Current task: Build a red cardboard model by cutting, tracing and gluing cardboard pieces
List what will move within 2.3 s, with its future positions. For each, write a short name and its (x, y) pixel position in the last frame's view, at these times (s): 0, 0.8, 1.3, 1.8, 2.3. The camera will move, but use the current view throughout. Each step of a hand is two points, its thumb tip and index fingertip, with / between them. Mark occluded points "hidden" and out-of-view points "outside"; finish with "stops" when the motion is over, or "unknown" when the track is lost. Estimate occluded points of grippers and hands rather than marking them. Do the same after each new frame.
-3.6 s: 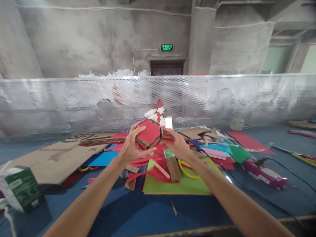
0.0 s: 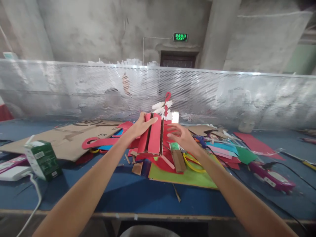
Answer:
blue hot glue gun: (201, 140) (201, 140) (202, 135) (203, 131) (192, 117)
left hand: (157, 118)/(149, 120) (158, 123)/(152, 114) (152, 126)/(146, 117) (150, 129)/(142, 112) (150, 130)/(146, 116)
right hand: (167, 135)/(166, 126) (170, 130)/(171, 126) (195, 140)/(202, 139) (198, 133)/(202, 137) (188, 125)/(191, 125)

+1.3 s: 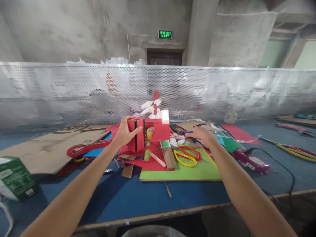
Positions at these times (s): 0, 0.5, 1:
blue hot glue gun: (190, 131) (191, 127) (178, 115)
left hand: (140, 127)/(133, 118) (139, 130)/(129, 113) (139, 130)/(133, 117)
right hand: (185, 136)/(192, 134) (187, 129)/(191, 132) (175, 123)/(178, 122)

